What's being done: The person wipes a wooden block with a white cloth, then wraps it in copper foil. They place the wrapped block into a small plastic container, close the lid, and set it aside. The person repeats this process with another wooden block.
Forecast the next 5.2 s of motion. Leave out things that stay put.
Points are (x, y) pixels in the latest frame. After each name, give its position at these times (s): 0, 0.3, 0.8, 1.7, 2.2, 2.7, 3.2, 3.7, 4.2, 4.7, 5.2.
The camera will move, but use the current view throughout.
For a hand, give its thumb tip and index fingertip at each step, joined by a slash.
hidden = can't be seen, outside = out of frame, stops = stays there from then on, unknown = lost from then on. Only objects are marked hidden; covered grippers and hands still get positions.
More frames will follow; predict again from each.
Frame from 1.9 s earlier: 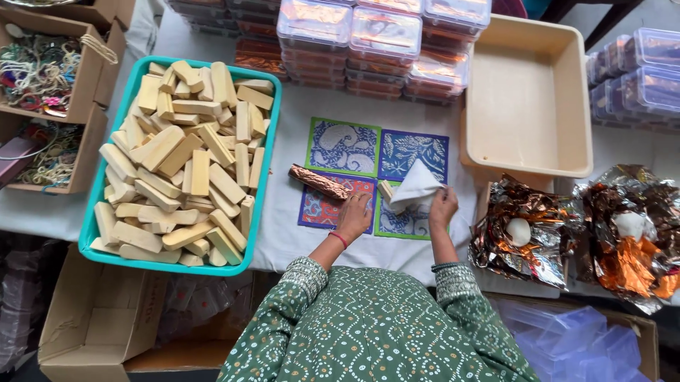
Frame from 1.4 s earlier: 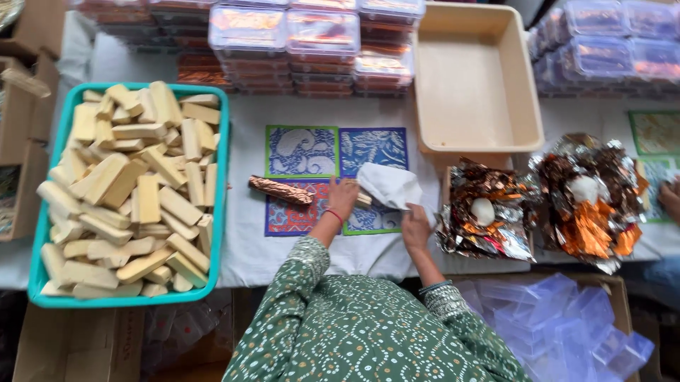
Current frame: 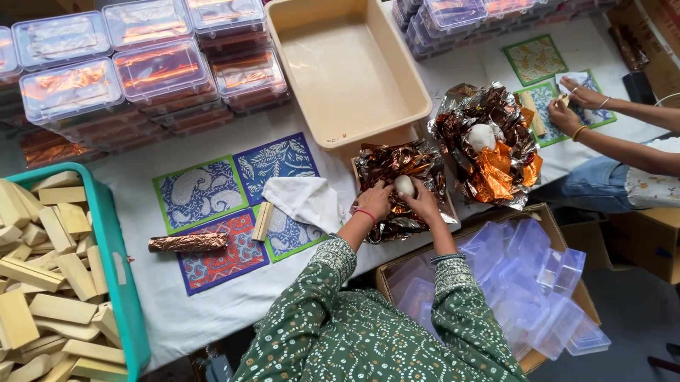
pale wooden block: (262, 221) (262, 221) (262, 221) (262, 221) (262, 221) (262, 221) (262, 221) (262, 221) (279, 211) (299, 200) (322, 187)
copper and silver foil sheet: hidden (394, 194) (395, 197) (387, 186) (400, 203) (388, 217) (296, 202) (263, 211) (246, 232) (243, 231) (284, 226)
round white stone: (405, 186) (412, 183) (402, 186) (415, 190) hidden hidden hidden (418, 192) stops
left hand: (385, 202)/(393, 185) (386, 195)/(387, 186) (385, 196)/(383, 188) (365, 186)/(369, 182) (378, 228)/(386, 223) (362, 243)/(363, 239) (277, 229)/(277, 225) (232, 234)/(239, 225) (236, 242)/(233, 228) (227, 235)/(228, 223) (260, 238)/(260, 229)
right hand: (399, 193)/(411, 175) (411, 188)/(418, 174) (394, 188)/(413, 175) (412, 194)/(419, 177) (400, 175)/(401, 172) (401, 181)/(408, 178) (400, 176)/(408, 173) (288, 238)/(287, 232) (278, 248)/(274, 242) (285, 224)/(274, 222) (315, 199)/(325, 193)

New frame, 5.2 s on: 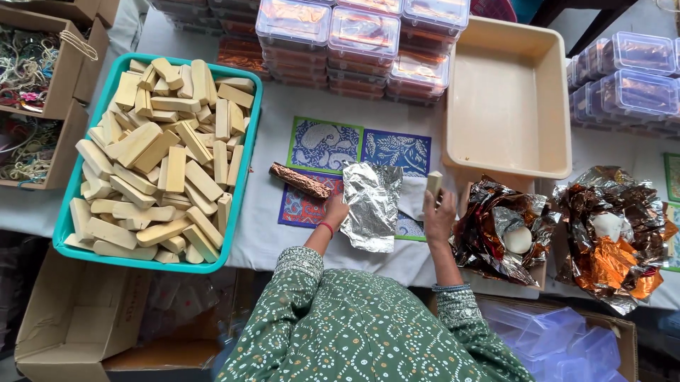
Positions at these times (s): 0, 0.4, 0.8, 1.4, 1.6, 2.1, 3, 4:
pale wooden block: (433, 186) (366, 183) (360, 180) (360, 175) (360, 175) (362, 177) hidden hidden
copper and silver foil sheet: (371, 205) (365, 201) (363, 195) (363, 194) (364, 193) (358, 185) (363, 202) (365, 196)
left hand: (346, 204)/(348, 197) (345, 205)/(346, 198) (345, 206)/(345, 198) (344, 208)/(342, 195) (343, 210)/(342, 198) (354, 207)/(355, 179) (361, 192)/(375, 174) (358, 206)/(368, 183)
right hand: (429, 191)/(438, 191) (368, 190)/(372, 183) (367, 186)/(364, 178) (368, 179)/(367, 170) (369, 164)/(367, 151) (377, 173)/(375, 168) (385, 193)/(377, 178) (380, 182)/(381, 174)

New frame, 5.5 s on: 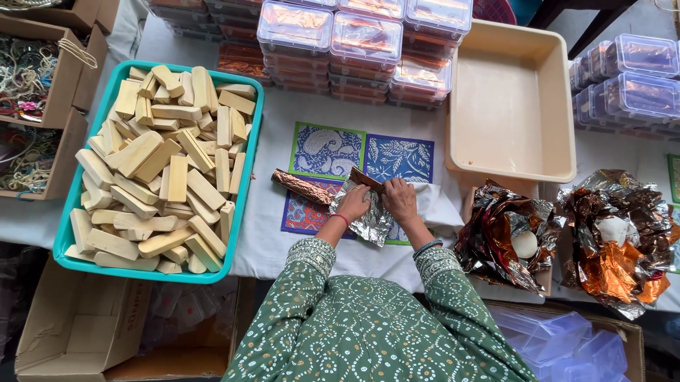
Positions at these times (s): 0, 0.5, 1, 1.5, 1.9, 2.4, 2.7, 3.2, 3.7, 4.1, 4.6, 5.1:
copper and silver foil sheet: (367, 206) (367, 198) (369, 200) (367, 197) (365, 197) (368, 201) (370, 201) (365, 199) (370, 200) (369, 207) (364, 214) (364, 224)
left hand: (369, 199)/(369, 186) (360, 187)/(356, 184) (357, 214)/(367, 194) (358, 222)/(365, 205) (360, 221)/(361, 216) (357, 217)/(367, 199) (357, 219)/(366, 202) (351, 222)/(353, 200) (359, 199)/(366, 186) (354, 214)/(361, 203) (350, 228)/(352, 219) (352, 230)/(359, 217)
right hand: (382, 195)/(384, 185) (381, 202)/(377, 185) (377, 198)/(380, 182) (381, 195)/(382, 183) (383, 196)/(382, 192) (382, 205)/(377, 194) (380, 200)/(381, 190) (381, 205)/(378, 190) (380, 208)/(382, 194) (378, 220)/(381, 213) (377, 223)/(376, 213) (374, 235)/(374, 221)

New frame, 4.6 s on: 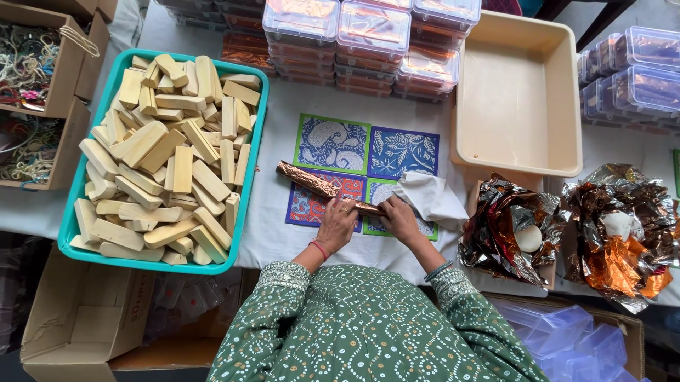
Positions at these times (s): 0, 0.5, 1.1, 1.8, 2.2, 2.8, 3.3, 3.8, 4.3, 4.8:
copper and silver foil sheet: (368, 209) (367, 218) (333, 211) (319, 211) (318, 207) (331, 208) (330, 204) (333, 207) (328, 215) (327, 204)
left hand: (354, 223)/(355, 214) (355, 225)/(362, 212) (321, 219)/(323, 203) (314, 224)/(313, 202) (333, 219)/(334, 199) (323, 206)/(324, 191) (320, 201)/(318, 191) (323, 215)/(330, 201) (317, 225)/(321, 203) (313, 210)/(307, 192)
right hand: (380, 218)/(379, 207) (377, 230)/(377, 216) (346, 215)/(341, 203) (377, 237)/(383, 227) (495, 299)/(491, 302) (341, 214)/(347, 188) (343, 204)/(349, 197) (339, 217)/(337, 205) (338, 218)/(340, 210) (350, 202)/(358, 194)

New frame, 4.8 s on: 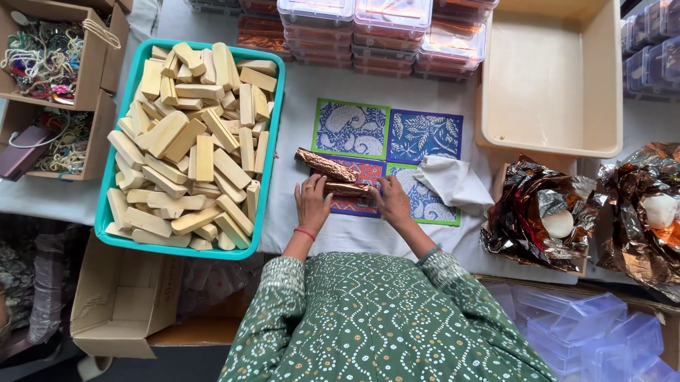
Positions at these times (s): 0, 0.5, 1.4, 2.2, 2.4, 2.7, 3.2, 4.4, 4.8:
white cloth: (454, 181) (454, 181) (454, 181) (454, 181) (454, 181) (435, 171) (365, 172) (365, 141) (397, 119)
copper and silver foil sheet: (347, 190) (350, 191) (347, 185) (322, 193) stops
small clear plastic container: hidden hidden hidden (389, 188) (371, 181) (363, 177) (372, 152) (362, 181) (371, 161)
left hand: (333, 197)/(326, 179) (354, 197)/(349, 201) (376, 205)/(377, 198) (379, 187)/(387, 181) (365, 190)/(362, 175) (358, 187)/(353, 170) (370, 183)/(365, 160) (364, 176)/(356, 148) (350, 162)/(360, 151)
right hand: (370, 188)/(378, 179) (525, 292)/(523, 298) (495, 331)/(507, 300) (396, 217)/(409, 196) (400, 208)/(409, 185) (438, 190)/(442, 176) (366, 194)/(368, 166) (381, 136)/(372, 129) (397, 141)/(404, 120)

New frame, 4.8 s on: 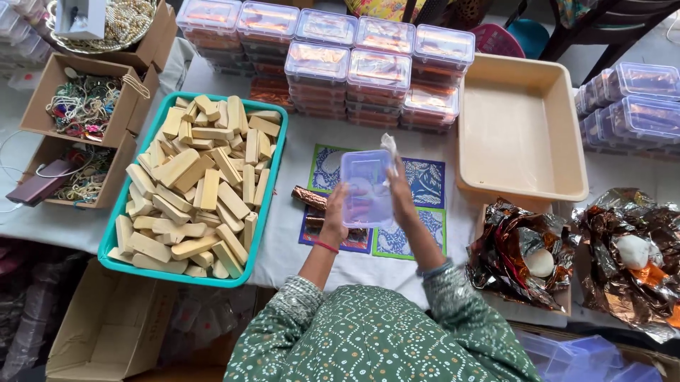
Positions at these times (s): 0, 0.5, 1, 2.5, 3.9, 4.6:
white cloth: (389, 151) (398, 149) (414, 148) (400, 220) (398, 205) (372, 192)
small clear plastic container: (367, 187) (375, 189) (389, 201) (388, 196) (374, 186) (372, 187)
left hand: (348, 185)/(357, 178) (352, 188)/(363, 179) (362, 189)/(371, 179) (389, 204)/(369, 176) (372, 193)/(352, 167) (348, 185)/(351, 184)
right hand: (389, 169)/(396, 154) (399, 172)/(389, 162) (426, 159)/(421, 155) (415, 190)/(405, 189) (398, 189)/(396, 187) (359, 218)/(354, 203)

